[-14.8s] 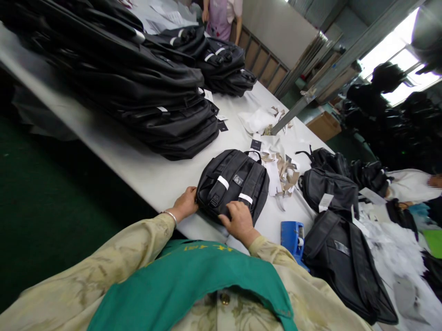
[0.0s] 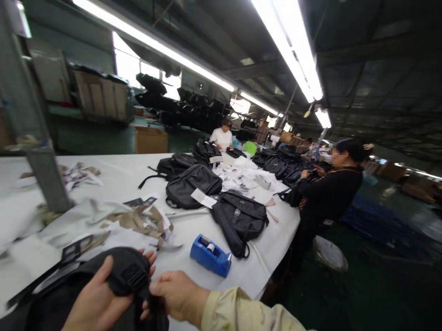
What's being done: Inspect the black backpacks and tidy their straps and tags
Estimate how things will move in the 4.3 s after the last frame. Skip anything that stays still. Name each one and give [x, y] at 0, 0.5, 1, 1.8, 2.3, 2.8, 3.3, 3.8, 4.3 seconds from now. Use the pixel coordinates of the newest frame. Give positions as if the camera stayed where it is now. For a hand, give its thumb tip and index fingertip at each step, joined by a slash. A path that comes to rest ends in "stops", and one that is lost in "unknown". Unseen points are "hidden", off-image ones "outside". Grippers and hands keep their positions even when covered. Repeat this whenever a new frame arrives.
black backpack with loose straps: [90, 299] outside outside outside outside outside outside outside outside
left hand: [117, 259]/[140, 250] [112, 263]/[130, 258] [108, 264]/[124, 253] [95, 265]/[109, 250] [78, 259]/[94, 244] [67, 259]/[78, 250] [88, 268]/[92, 262] [47, 285]/[64, 276] [55, 306]/[81, 293]
right hand: [141, 292]/[147, 300] [124, 303]/[133, 304] [119, 292]/[125, 293] [108, 303]/[118, 300] [103, 298]/[114, 297] outside/[132, 326] outside outside outside

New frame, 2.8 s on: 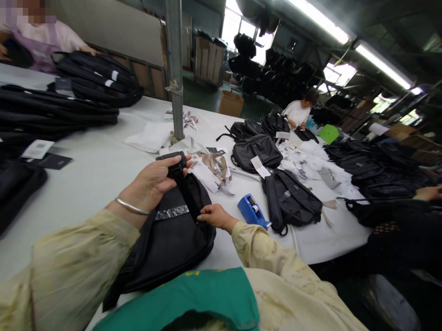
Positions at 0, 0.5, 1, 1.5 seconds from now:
black backpack with loose straps: [166, 234] [167, 234] [162, 234] [177, 225]
left hand: [181, 161]/[186, 158] [189, 172]/[191, 169] [173, 169]/[180, 169] [174, 183]/[184, 184]
right hand: [196, 220]/[199, 219] [199, 228]/[203, 228] [181, 219]/[182, 221] [188, 215]/[191, 217]

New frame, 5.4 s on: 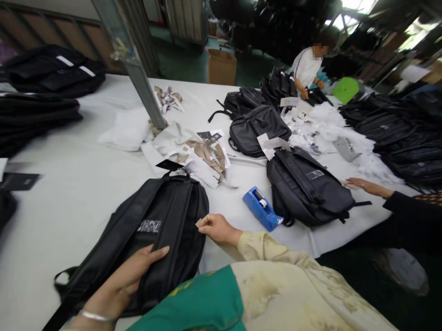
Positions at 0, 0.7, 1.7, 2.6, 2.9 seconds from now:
black backpack with loose straps: [148, 241] [150, 246] [149, 243] [145, 249] [141, 249]
brown and white paper strip: hidden [198, 264] [188, 259] [189, 257] [197, 255]
left hand: [173, 250]/[174, 249] [169, 253]/[166, 251] [173, 251]/[162, 234] [172, 253]/[166, 253] [171, 253]/[168, 251]
right hand: [200, 232]/[201, 230] [173, 253]/[174, 244] [176, 252]/[179, 255] [169, 247]/[170, 245] [180, 257]/[181, 254]

